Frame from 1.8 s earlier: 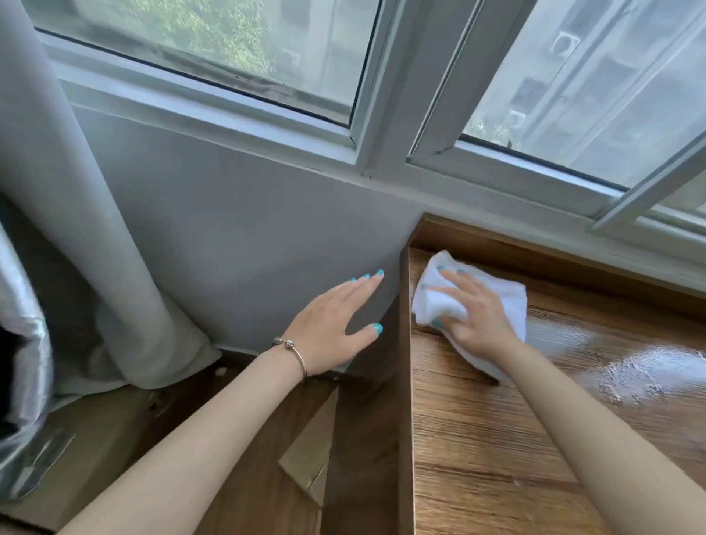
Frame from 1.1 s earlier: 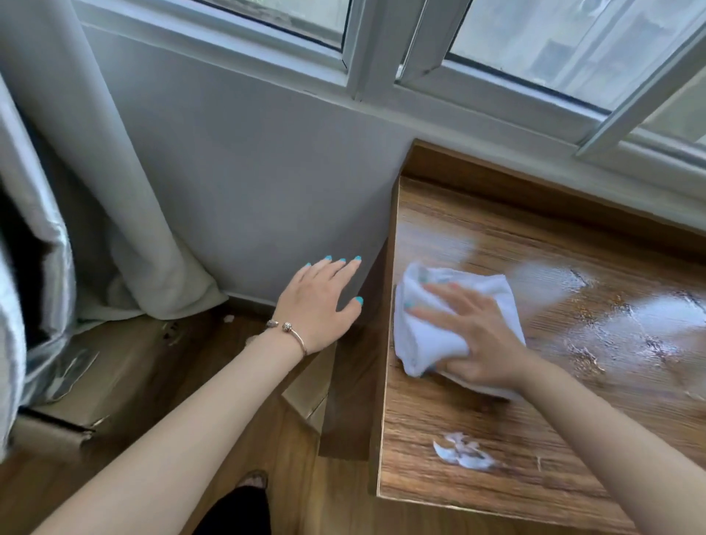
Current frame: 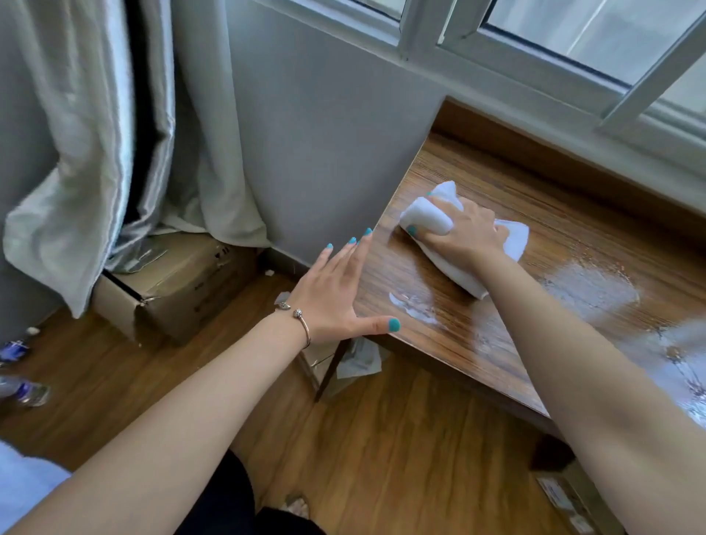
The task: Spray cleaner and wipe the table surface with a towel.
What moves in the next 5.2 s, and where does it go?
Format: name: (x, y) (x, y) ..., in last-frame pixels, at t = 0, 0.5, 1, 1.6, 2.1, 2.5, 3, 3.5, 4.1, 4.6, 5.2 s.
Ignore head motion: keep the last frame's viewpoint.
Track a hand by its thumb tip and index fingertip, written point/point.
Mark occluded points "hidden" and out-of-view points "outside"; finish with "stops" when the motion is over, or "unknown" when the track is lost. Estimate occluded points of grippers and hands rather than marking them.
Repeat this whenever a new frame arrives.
white towel: (461, 237) (446, 306) (441, 320) (451, 328) (442, 310) (432, 309) (436, 310) (456, 305) (518, 257) (524, 205) (525, 265)
left hand: (396, 319)/(370, 230) (378, 293)/(359, 223) (363, 271)/(355, 216) (389, 331)/(373, 231) (387, 328)/(383, 247) (386, 332)/(380, 245) (389, 334)/(382, 247) (413, 249)/(400, 246) (443, 203)/(453, 201) (437, 215)/(442, 195) (453, 211)/(439, 200)
right hand: (416, 227)/(430, 200) (399, 295)/(404, 259) (398, 320)/(396, 281) (406, 325)/(409, 282) (401, 293)/(412, 266) (389, 292)/(401, 263) (393, 326)/(383, 285) (419, 322)/(421, 285) (496, 262)/(484, 236) (502, 199)/(501, 188) (495, 271)/(488, 242)

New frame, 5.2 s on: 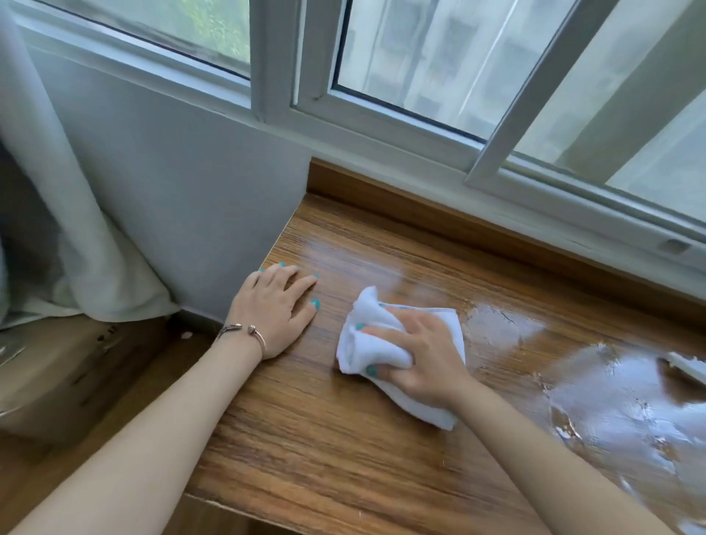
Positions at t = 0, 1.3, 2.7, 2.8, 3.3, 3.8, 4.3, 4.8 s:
white towel: (399, 354) (443, 265) (493, 389) (485, 337) (489, 414) outside (351, 527) outside
left hand: (314, 301)/(310, 280) (387, 303)/(369, 288) (409, 321)/(401, 302) (407, 322)/(400, 302) (398, 320)/(386, 312) (382, 341)/(388, 317) (377, 340)/(381, 320) (380, 339)/(382, 318)
right hand: (367, 367)/(360, 329) (417, 260)/(417, 245) (464, 398)/(453, 356) (458, 337)/(450, 307) (450, 416)/(444, 373) (503, 497)/(514, 453) outside/(307, 494) outside/(603, 533)

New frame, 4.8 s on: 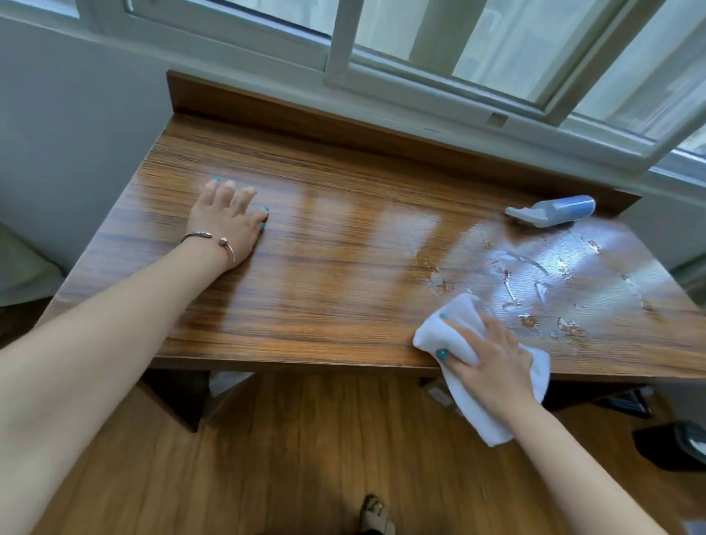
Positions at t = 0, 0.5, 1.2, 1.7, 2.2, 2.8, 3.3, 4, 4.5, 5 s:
white towel: (480, 364) (435, 234) (456, 296) (425, 195) (494, 321) (452, 215) (472, 290) (458, 257) (404, 183) (480, 198)
left hand: (260, 220)/(263, 208) (353, 208)/(352, 202) (359, 207)/(356, 200) (373, 211)/(369, 200) (364, 207)/(365, 202) (363, 208)/(360, 202) (364, 208)/(358, 201) (370, 192)/(367, 185) (368, 188)/(357, 182) (370, 195)/(361, 190)
right hand: (442, 346)/(444, 315) (411, 232)/(401, 217) (435, 322)/(424, 288) (405, 190)/(401, 182) (469, 335)/(463, 306) (429, 217)/(427, 199) (453, 290)/(443, 264) (438, 262)/(428, 239) (391, 179)/(382, 163) (464, 193)/(461, 179)

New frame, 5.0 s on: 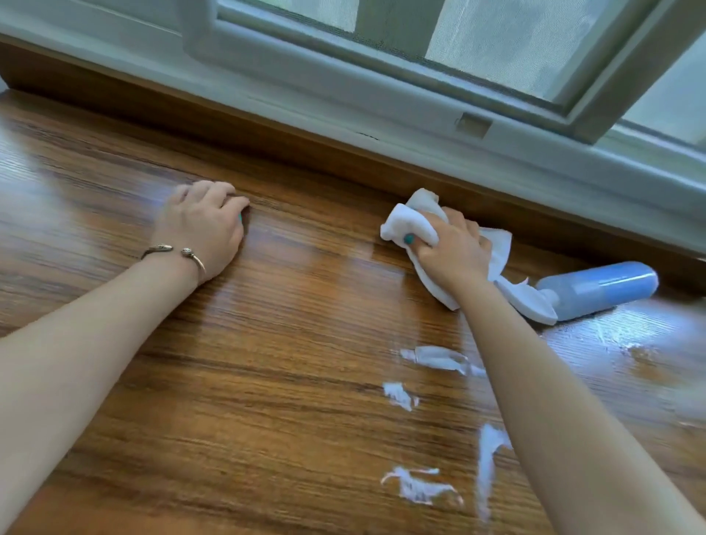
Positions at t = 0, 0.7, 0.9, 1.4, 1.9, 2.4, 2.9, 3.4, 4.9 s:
white towel: (443, 245) (409, 495) (415, 456) (434, 353) (447, 456) (486, 400) (499, 407) (514, 431) (555, 374)
left hand: (235, 223)/(238, 212) (302, 334)/(302, 318) (303, 336)/(303, 316) (304, 335)/(304, 318) (303, 331)/(304, 309) (300, 333)/(300, 317) (368, 390)/(371, 362) (364, 388)/(372, 368) (634, 284)/(636, 241)
right hand: (416, 234)/(418, 210) (350, 500)/(365, 425) (373, 446)/(380, 388) (392, 346)/(405, 312) (410, 445)/(412, 391) (446, 383)/(458, 348) (466, 392)/(472, 352) (469, 416)/(480, 374) (499, 361)/(502, 321)

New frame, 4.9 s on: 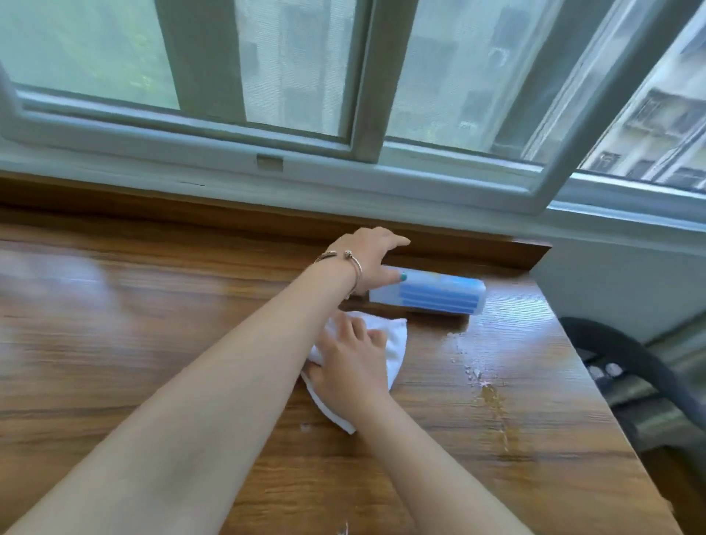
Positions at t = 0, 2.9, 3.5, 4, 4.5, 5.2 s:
white towel: (355, 362) hidden hidden (382, 343) outside (326, 379)
blue striped spray bottle: (417, 290) hidden (553, 239) stops

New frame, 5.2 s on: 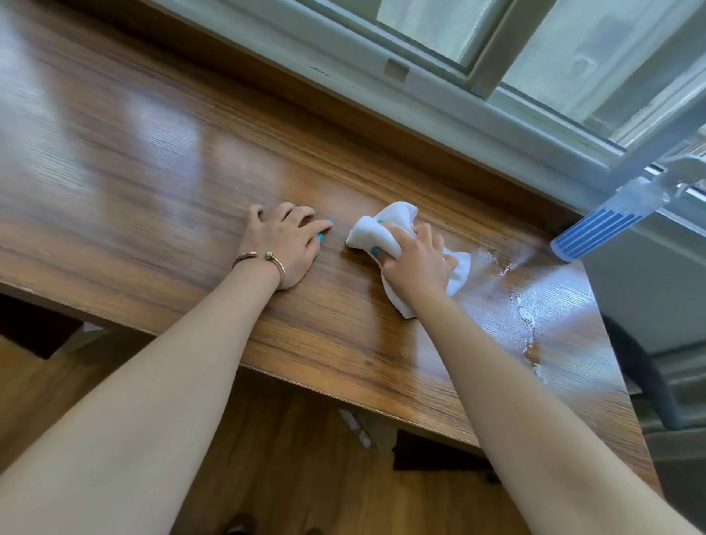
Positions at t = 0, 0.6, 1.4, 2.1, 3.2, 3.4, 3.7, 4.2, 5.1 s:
white towel: (405, 255) (276, 293) (464, 340) (443, 208) (497, 245) (499, 226) (513, 260) (534, 330) (558, 366)
left hand: (316, 229)/(327, 216) (201, 199)/(239, 190) (287, 212)/(286, 192) (389, 192)/(394, 185) (447, 235)/(447, 225) (450, 240)/(450, 231) (456, 236)/(453, 227) (473, 250)/(471, 245) (464, 242)/(469, 242)
right hand: (382, 251)/(383, 228) (238, 290)/(244, 248) (424, 328)/(439, 297) (422, 199)/(422, 180) (477, 235)/(478, 214) (482, 214)/(489, 197) (491, 252)/(499, 233) (507, 318)/(509, 291) (530, 355)/(533, 324)

